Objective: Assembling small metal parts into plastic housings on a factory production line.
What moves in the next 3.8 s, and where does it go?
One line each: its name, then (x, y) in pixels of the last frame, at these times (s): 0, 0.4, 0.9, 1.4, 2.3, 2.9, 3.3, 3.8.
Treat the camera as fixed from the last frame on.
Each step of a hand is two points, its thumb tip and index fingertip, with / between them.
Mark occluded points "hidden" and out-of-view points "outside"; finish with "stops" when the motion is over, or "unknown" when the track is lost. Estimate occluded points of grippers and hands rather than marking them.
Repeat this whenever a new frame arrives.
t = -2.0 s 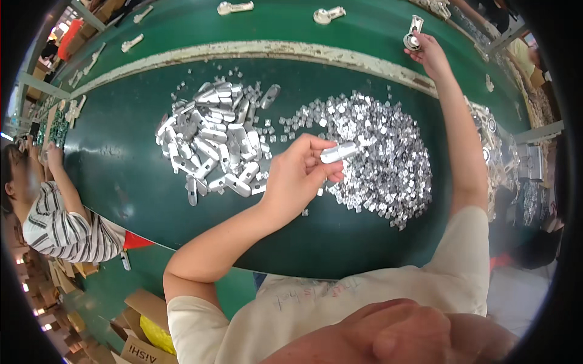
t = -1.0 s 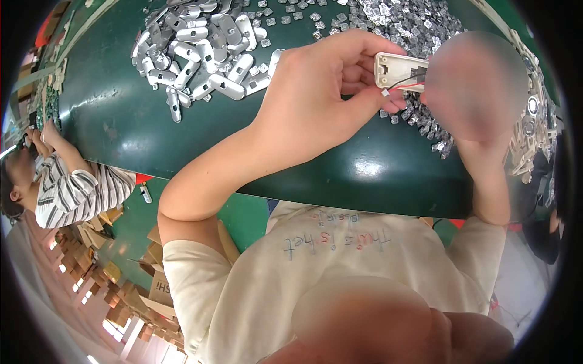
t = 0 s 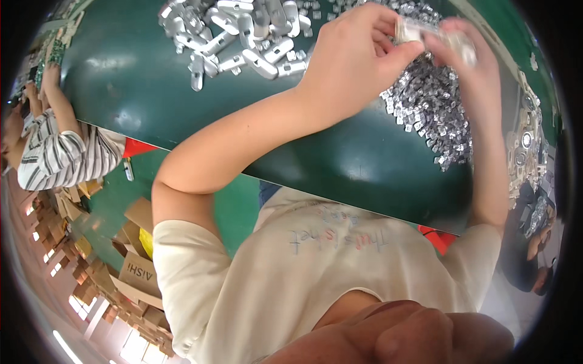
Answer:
silver oblong cover plate: hidden hidden hidden hidden hidden (323, 30) (383, 51) (466, 120)
small square silver button: hidden hidden hidden hidden hidden hidden (468, 119) (495, 157)
left hand: (418, 56)/(390, 25) (387, 38)/(366, 1) (407, 53)/(408, 18) (275, 94)/(265, 79) (318, 58)/(305, 44) (329, 44)/(331, 34) (377, 48)/(374, 24) (452, 126)/(457, 84)

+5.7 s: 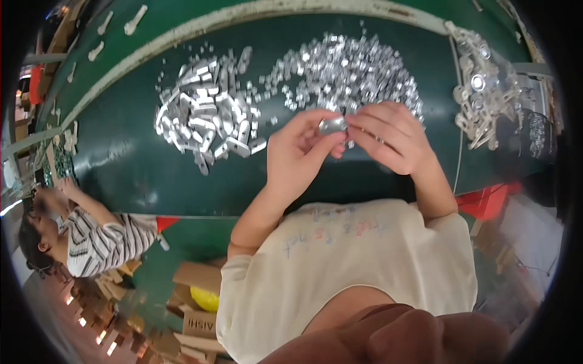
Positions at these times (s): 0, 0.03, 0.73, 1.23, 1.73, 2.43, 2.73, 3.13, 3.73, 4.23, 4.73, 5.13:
white plastic fan housing: hidden hidden outside (412, 170) (384, 182) (377, 154) (358, 152) outside stops
silver oblong cover plate: (335, 125) (333, 123) (311, 101) (363, 143) hidden hidden hidden hidden hidden hidden hidden hidden
silver oblong cover plate: hidden hidden hidden hidden hidden hidden hidden hidden (270, 129) (334, 121) (347, 137) (351, 145)
small square silver button: hidden hidden hidden hidden hidden hidden hidden hidden hidden (367, 129) (366, 141) (356, 145)
left hand: (341, 137)/(337, 115) (336, 133)/(332, 112) (309, 110)/(306, 95) (352, 157)/(354, 130) (360, 189)/(362, 162) (353, 150)/(350, 142) (333, 150)/(329, 147) (265, 150)/(257, 140) (258, 121)/(258, 117) (327, 125)/(328, 110) (340, 146)/(343, 129) (345, 156)/(346, 136)
right hand: (363, 143)/(361, 132) (359, 139)/(358, 128) outside (400, 177)/(411, 154) (385, 190)/(396, 170) (370, 159)/(381, 148) (352, 155)/(361, 145) (347, 17)/(340, 16) (384, 92)/(383, 88) (375, 133)/(367, 118) (372, 146)/(368, 127) (370, 159)/(367, 149)

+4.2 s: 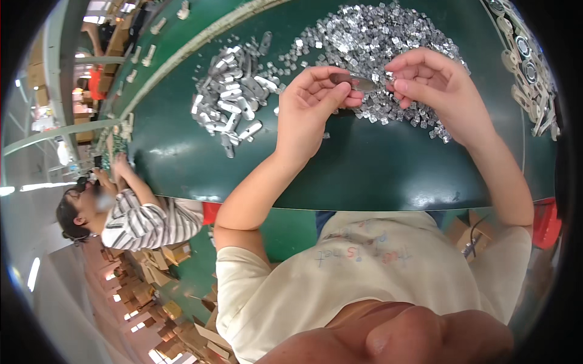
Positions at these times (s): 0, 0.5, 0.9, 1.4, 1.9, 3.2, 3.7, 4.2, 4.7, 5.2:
white plastic fan housing: hidden hidden hidden hidden hidden (433, 112) (423, 119) (420, 116) hidden hidden
silver oblong cover plate: (353, 83) (371, 100) (374, 107) (379, 111) (365, 98) (375, 105) hidden hidden hidden hidden
small square silver button: (390, 84) (392, 98) (380, 105) (386, 109) (369, 97) hidden hidden hidden hidden hidden
left hand: (344, 86)/(344, 70) (363, 111)/(365, 91) (368, 121)/(365, 94) (376, 128)/(371, 99) (365, 113)/(356, 95) (366, 117)/(368, 93) (373, 127)/(374, 102) (368, 114)/(363, 97) (290, 59)/(271, 49) (300, 76)/(293, 70)
right hand: (400, 86)/(389, 71) (401, 106)/(389, 79) (403, 126)/(392, 106) (409, 123)/(402, 112) outside (426, 119)/(410, 88) (414, 123)/(399, 95) (396, 123)/(399, 102) outside (403, 76)/(398, 66)

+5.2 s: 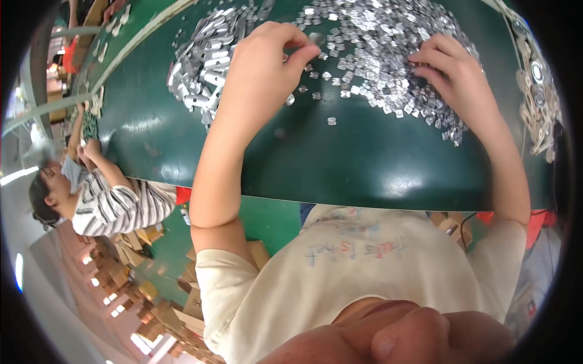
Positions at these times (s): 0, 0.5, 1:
silver oblong cover plate: (311, 40) (397, 68) (389, 81)
small square silver button: hidden (424, 65) (413, 89)
left hand: (311, 50)/(303, 43) (372, 86)/(390, 61) (383, 99)/(382, 62)
right hand: (424, 72)/(421, 60) (431, 65)/(417, 47) (423, 94)/(416, 70)

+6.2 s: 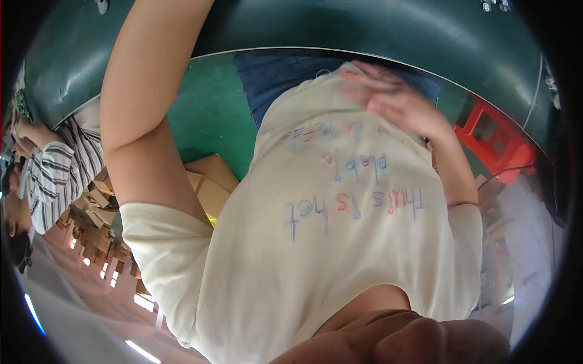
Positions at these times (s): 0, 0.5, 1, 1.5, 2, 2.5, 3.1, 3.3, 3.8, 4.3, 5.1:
right hand: (375, 99)/(359, 84) (499, 80)/(491, 71) unknown

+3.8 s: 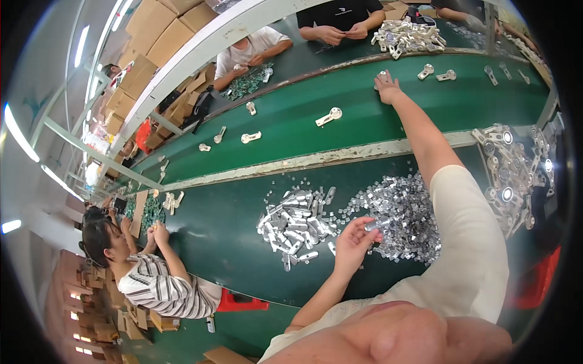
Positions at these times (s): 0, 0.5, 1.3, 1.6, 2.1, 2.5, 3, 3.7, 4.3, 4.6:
white plastic fan housing: (383, 76) (388, 116) (377, 250) (378, 250) (376, 249) (365, 247) (357, 120) hidden hidden hidden
silver oblong cover plate: hidden hidden hidden hidden hidden hidden hidden (357, 240) (361, 238) (377, 236)
left hand: (374, 231)/(372, 219) (372, 231)/(370, 218) (376, 255)/(373, 235) (378, 257)/(375, 237) (367, 245)/(363, 241) (354, 248)/(352, 245) (336, 250)/(325, 246) (359, 246)/(347, 228) (356, 237)/(358, 230) (376, 244)/(373, 233)
right hand: (382, 93)/(374, 80) (397, 122)/(390, 115) (408, 245)/(397, 231) (411, 248)/(399, 232) (386, 248)/(388, 237) (372, 246)/(373, 237) (386, 201)/(386, 193) (404, 211)/(404, 209) (401, 228)/(400, 218) (403, 241)/(393, 225)

